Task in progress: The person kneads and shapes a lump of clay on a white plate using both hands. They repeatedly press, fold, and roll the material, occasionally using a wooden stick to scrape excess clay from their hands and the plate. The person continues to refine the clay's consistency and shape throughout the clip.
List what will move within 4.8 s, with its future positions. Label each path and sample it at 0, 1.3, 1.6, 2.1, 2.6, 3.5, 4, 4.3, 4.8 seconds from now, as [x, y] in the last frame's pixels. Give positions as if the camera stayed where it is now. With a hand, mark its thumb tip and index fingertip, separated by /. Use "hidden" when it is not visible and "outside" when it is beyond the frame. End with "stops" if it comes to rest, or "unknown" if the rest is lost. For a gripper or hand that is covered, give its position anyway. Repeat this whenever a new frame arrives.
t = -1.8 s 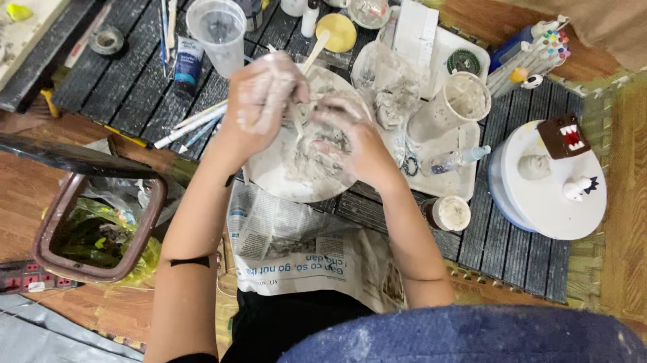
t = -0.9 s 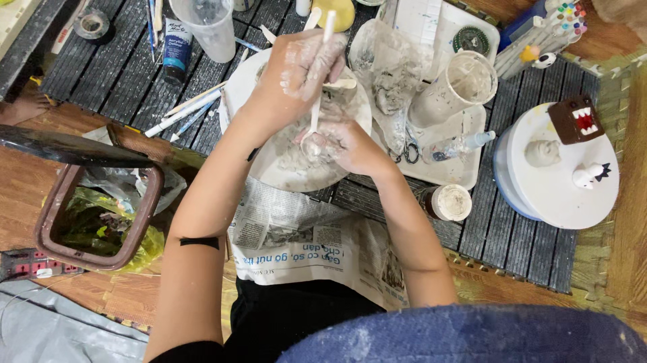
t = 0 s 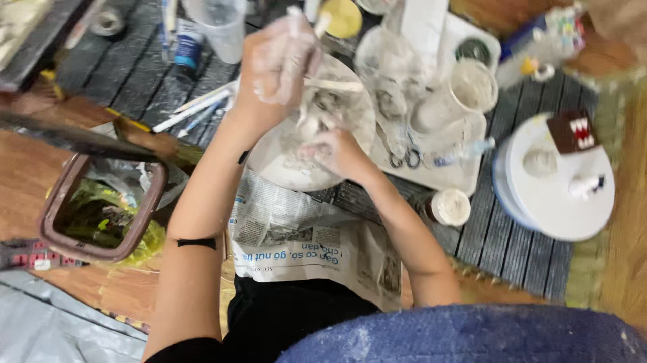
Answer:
large lump of wet grey clay: [315, 147] [310, 145] [308, 143] [311, 143] [304, 146] [309, 143] [314, 141] [316, 147] [336, 149]
long white plastic spoon: [306, 71] [265, 166] [265, 163] [262, 163] [180, 137] [212, 117] [209, 108] [218, 121] [246, 84]
left hand: [307, 38]/[306, 61] [227, 149]/[250, 157] [218, 148]/[242, 154] [219, 144]/[243, 152] [125, 160]/[152, 148] [153, 119]/[178, 116] [158, 109]/[177, 106] [164, 123]/[186, 120] [223, 63]/[231, 67]
right hand: [305, 151]/[302, 143] [331, 157]/[332, 148] [311, 161]/[313, 131] [323, 142]/[317, 126] [294, 167]/[295, 130] [291, 155]/[300, 131] [298, 148]/[305, 130] [292, 148]/[300, 137] [325, 146]/[329, 138]

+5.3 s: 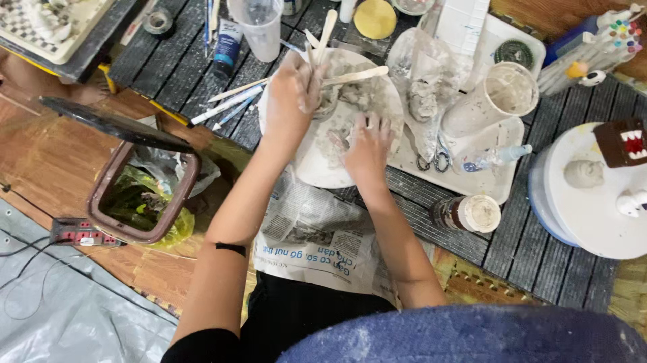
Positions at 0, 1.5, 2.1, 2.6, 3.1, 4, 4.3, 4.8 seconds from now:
large lump of wet grey clay: [356, 138] [322, 149] [334, 149] [367, 109] [362, 105] [338, 166] [329, 160] [332, 145]
clay-smeared round white turntable plate: [332, 117] [320, 112] [319, 115] [317, 118] [317, 116] [321, 117] stops
small clump of grey clay scraps: [358, 96] [358, 96] [358, 96] [362, 111] [362, 105] hidden hidden hidden
left hand: [322, 71]/[316, 66] [284, 156]/[283, 129] [292, 150]/[291, 132] [285, 143]/[287, 128] [290, 141]/[293, 127] [356, 198]/[324, 136] [336, 161]/[318, 140] [288, 156]/[314, 125]
right hand: [333, 138]/[357, 117] [318, 154]/[314, 133] [335, 139]/[336, 145] [370, 107]/[387, 77] [355, 83]/[361, 71] [365, 145]/[341, 148] [355, 158]/[344, 151] [356, 173]/[375, 127]

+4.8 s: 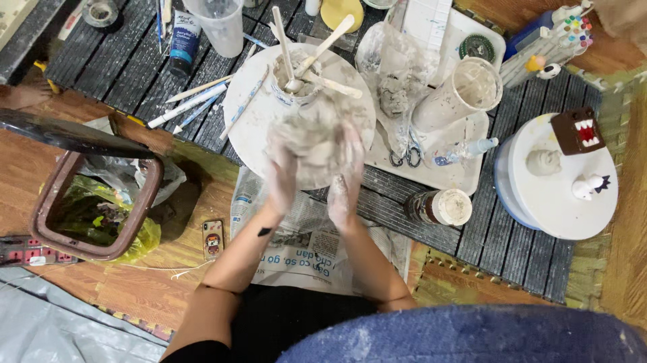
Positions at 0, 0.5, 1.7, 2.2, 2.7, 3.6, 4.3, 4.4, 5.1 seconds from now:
large lump of wet grey clay: [313, 144] [335, 160] [327, 161] [323, 165] [313, 162] [299, 147] [314, 142] [324, 147] [322, 140]
left hand: [269, 157]/[293, 124] [315, 183]/[320, 151] [293, 149]/[307, 143] [319, 190]/[324, 167] [309, 186]/[306, 170] [306, 151]/[296, 129] [262, 144]/[253, 112] [272, 150]/[270, 132] [283, 158]/[280, 142]
right hand: [340, 170]/[356, 124] [339, 170]/[339, 135] [335, 171]/[349, 139] [310, 167]/[329, 134] [316, 145]/[328, 127] [295, 122]/[304, 116] [328, 147]/[333, 129] [323, 145]/[340, 133] [300, 153]/[320, 112]

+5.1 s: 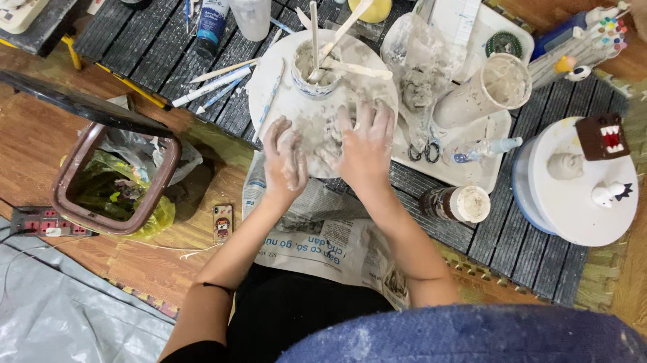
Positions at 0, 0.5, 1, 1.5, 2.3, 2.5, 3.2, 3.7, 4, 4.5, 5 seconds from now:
large lump of wet grey clay: [342, 131] [347, 124] [346, 122] [366, 128] [352, 117] [358, 122] [343, 133] [398, 113] [392, 145] [362, 159] [373, 158]
left hand: [300, 148]/[299, 132] [310, 154]/[311, 134] [309, 156]/[308, 136] [328, 158]/[317, 133] [356, 109]/[353, 115] [362, 128]/[352, 101] [308, 150]/[297, 121] [305, 147]/[294, 122] [340, 173]/[319, 134] [382, 185]/[348, 128] [371, 194]/[349, 123]
right hand: [318, 144]/[341, 102] [323, 131]/[338, 116] [326, 121]/[339, 113] [397, 121]/[398, 95] [362, 99]/[360, 106] [369, 102]/[374, 89] [319, 145]/[353, 109] [416, 104]/[409, 88] [418, 142]/[400, 112] [393, 163]/[372, 137] [398, 159]/[376, 133]

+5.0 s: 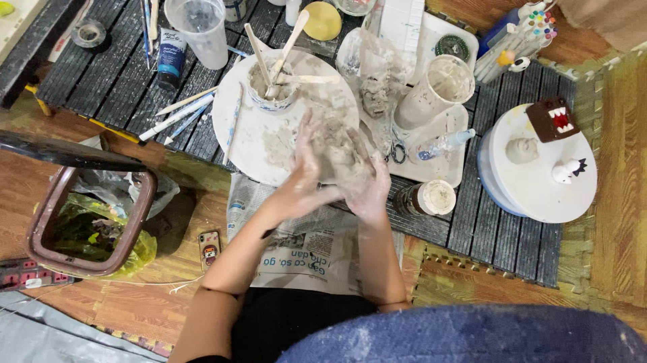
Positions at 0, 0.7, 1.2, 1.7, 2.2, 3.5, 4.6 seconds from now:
large lump of wet grey clay: [344, 158] [362, 172] [312, 173] [341, 164] [321, 152] [323, 143] [308, 143]
left hand: [344, 190]/[314, 126] [330, 185]/[326, 149] [322, 183]/[320, 150] [354, 200]/[326, 148] [326, 156]/[315, 133] [267, 143]/[276, 120] [282, 159]/[273, 130]
right hand: [368, 158]/[345, 137] [343, 191]/[355, 163] [380, 167]/[373, 155] [358, 157]/[343, 135] [326, 131]/[325, 130] [348, 154]/[354, 117] [288, 138]/[298, 132]

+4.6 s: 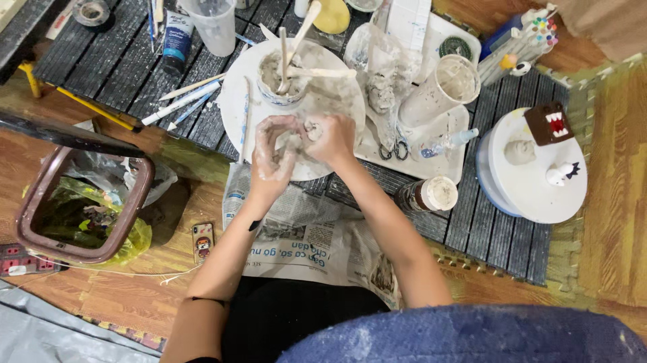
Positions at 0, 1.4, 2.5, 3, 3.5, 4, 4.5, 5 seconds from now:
large lump of wet grey clay: [313, 133] [327, 130] [305, 126] [302, 127] [369, 145] [434, 152] [472, 156] [443, 139]
rough chunk of grey clay: [381, 91] [381, 91] [381, 91] [381, 91] [381, 91] [381, 91] [398, 79] [404, 68]
clear clay-stained plastic bag: [385, 71] [385, 71] [385, 71] [385, 71] [385, 71] [385, 71] [408, 62] [395, 103]
left hand: [288, 147]/[282, 118] [331, 142]/[334, 111] [288, 139]/[283, 117] [289, 140]/[277, 110] [282, 131]/[275, 107] [377, 138]/[384, 114] [394, 111]/[418, 76] [421, 67]/[402, 49]
right hand: [294, 127]/[304, 121] [374, 140]/[359, 126] [296, 134]/[306, 105] [295, 143]/[311, 107] [363, 166]/[376, 149] [446, 174]/[448, 148] [469, 176]/[484, 161] [441, 152]/[450, 146]

